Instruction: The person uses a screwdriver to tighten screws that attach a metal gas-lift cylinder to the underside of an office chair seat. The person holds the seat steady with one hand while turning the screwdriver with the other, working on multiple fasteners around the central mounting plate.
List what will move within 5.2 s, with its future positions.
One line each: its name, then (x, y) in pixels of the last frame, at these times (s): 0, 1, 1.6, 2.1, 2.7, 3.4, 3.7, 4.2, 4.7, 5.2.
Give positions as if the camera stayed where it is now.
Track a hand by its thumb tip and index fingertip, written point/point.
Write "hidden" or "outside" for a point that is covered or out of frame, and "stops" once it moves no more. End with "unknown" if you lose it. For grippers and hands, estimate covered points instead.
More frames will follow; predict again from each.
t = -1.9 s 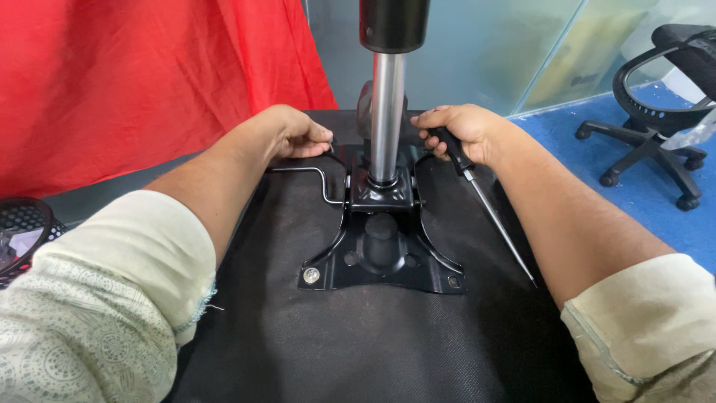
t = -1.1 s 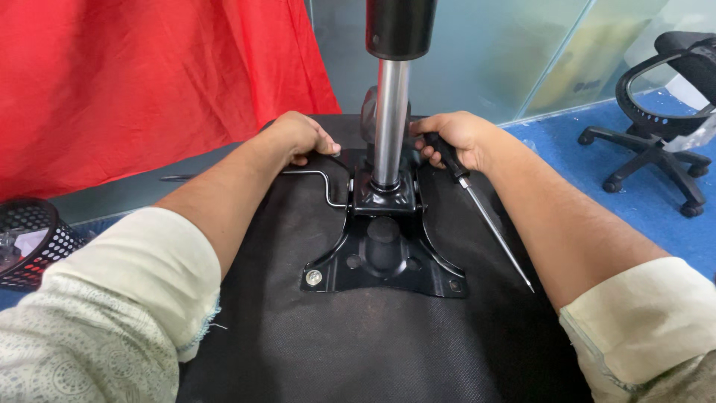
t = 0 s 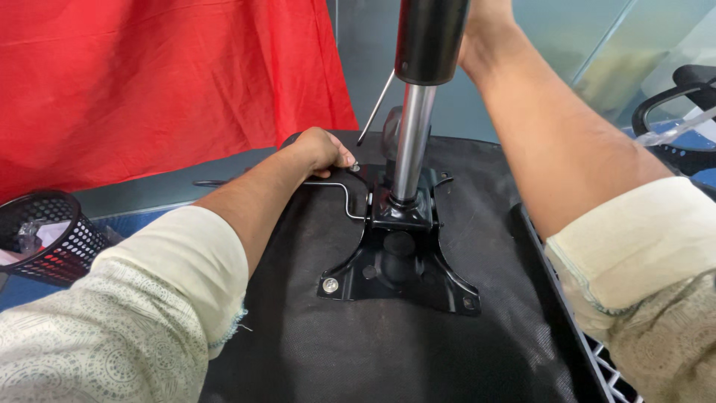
black-handled screwdriver: (393, 76) (372, 74) (349, 78) (350, 81) (353, 89) (361, 87) (360, 93) (363, 93) (370, 101) (365, 96)
silver screw: (355, 167) (357, 169) (358, 173) (357, 175) (358, 181) (357, 180) (354, 173) stops
left hand: (348, 160)/(349, 161) (350, 163)/(352, 160) (357, 172)/(353, 169) (355, 174)/(352, 173) (356, 180)/(351, 175) (354, 178)/(353, 177) (350, 159)/(360, 155) (365, 145)/(367, 139) (363, 149)/(369, 151) (365, 150)/(369, 149)
right hand: outside (378, 21)/(374, 26) outside (344, 12)/outside (348, 3)/outside outside (346, 23)/(350, 26) (352, 18)/(362, 31) (362, 36)/(384, 42) (347, 32)/(372, 39)

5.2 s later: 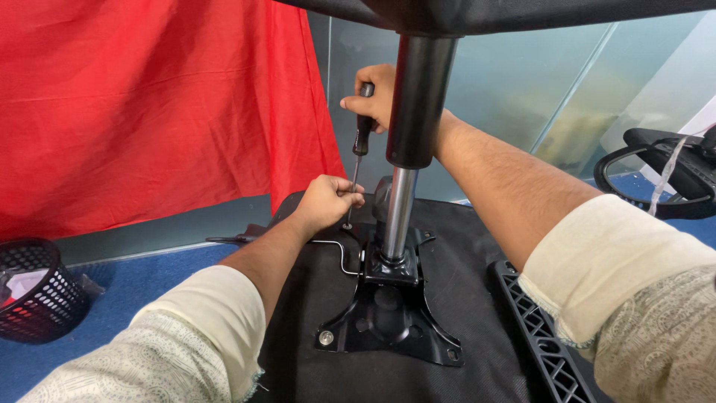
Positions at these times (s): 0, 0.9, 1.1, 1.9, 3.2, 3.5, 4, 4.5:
right hand: (344, 103)/(366, 108) (343, 91)/(336, 80) (344, 102)/(354, 98) (351, 98)/(369, 103) (362, 96)/(362, 87) (364, 104)/(352, 90) (351, 100)/(356, 83) (345, 86)/(347, 79)

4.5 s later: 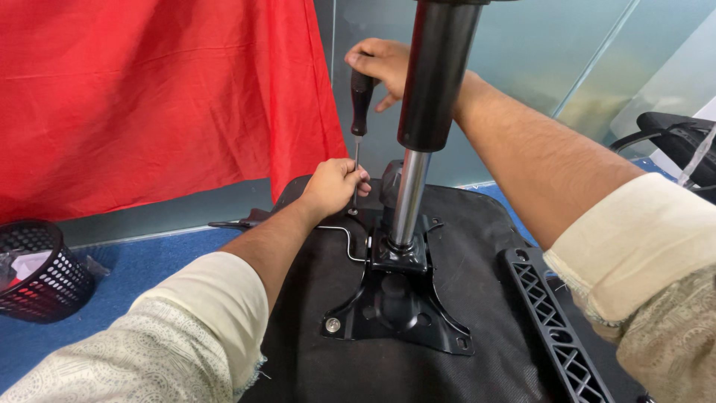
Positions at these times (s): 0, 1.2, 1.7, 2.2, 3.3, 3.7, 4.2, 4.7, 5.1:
right hand: (349, 65)/(350, 58) (344, 81)/(369, 84) (345, 79)/(365, 80) (356, 73)/(350, 50) (360, 79)/(383, 85) (371, 87)/(353, 61) (356, 88)/(379, 79) (346, 79)/(356, 74) (354, 71)/(359, 68)

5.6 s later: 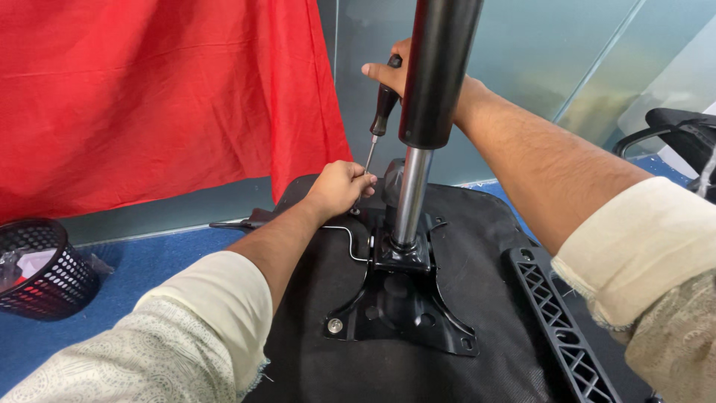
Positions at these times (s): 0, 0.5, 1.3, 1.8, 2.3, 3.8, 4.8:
black-handled screwdriver: (376, 135) (368, 136) (363, 134) (371, 133) (361, 133) (372, 133) (363, 134)
right hand: (371, 75)/(386, 78) (354, 75)/(380, 79) (347, 69)/(360, 75) (356, 74)/(377, 70) (350, 79)/(361, 63) (364, 66)/(381, 76) (356, 73)/(351, 57)

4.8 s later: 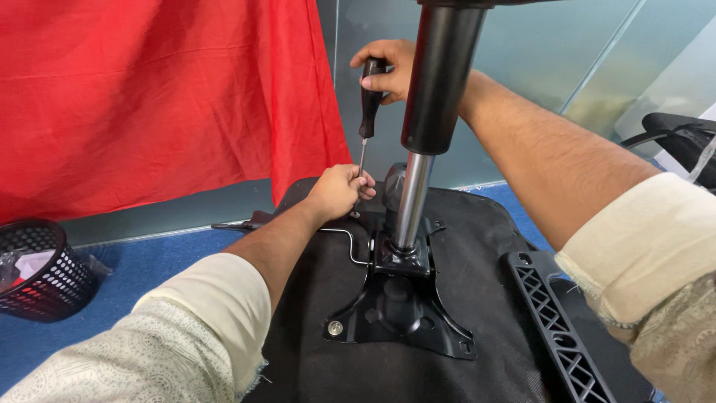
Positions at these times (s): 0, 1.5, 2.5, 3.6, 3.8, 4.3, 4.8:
left hand: (364, 176)/(371, 185) (367, 172)/(369, 173) (366, 174)/(374, 178) (350, 217)/(343, 208) (351, 210)/(343, 207) (367, 196)/(360, 197) (363, 196)/(365, 197)
right hand: (358, 78)/(353, 62) (355, 84)/(368, 75) (354, 71)/(349, 59) (370, 79)/(374, 73) (354, 74)/(354, 63) (363, 71)/(380, 74) (351, 83)/(373, 84)

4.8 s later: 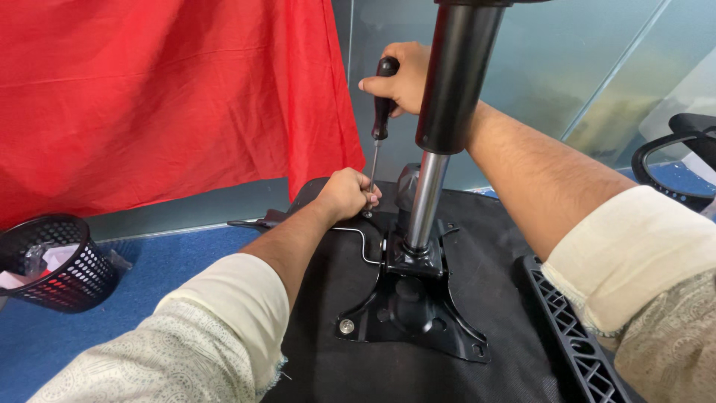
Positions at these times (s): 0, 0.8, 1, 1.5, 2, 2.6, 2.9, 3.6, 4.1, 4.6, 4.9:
black-handled screwdriver: (379, 140) (378, 139) (377, 140) (378, 140) (375, 143) (373, 140) (374, 141) (377, 140) (408, 131) (511, 129) (542, 190)
left hand: (374, 197)/(376, 198) (377, 190)/(378, 188) (376, 188)/(378, 191) (377, 185)/(376, 181) (376, 180)/(379, 188) (372, 180)/(378, 187) (375, 181)/(378, 187) (376, 181)/(381, 189) (359, 205)/(362, 206) (367, 211)/(363, 209) (366, 214)/(356, 209)
right hand: (365, 85)/(387, 87) (366, 87)/(379, 73) (366, 88)/(388, 88) (365, 82)/(382, 85) (372, 87)/(374, 76) (377, 83)/(366, 66) (372, 85)/(376, 73) (364, 88)/(377, 77) (411, 74)/(420, 70) (520, 52)/(527, 48) (476, 153)/(478, 145)

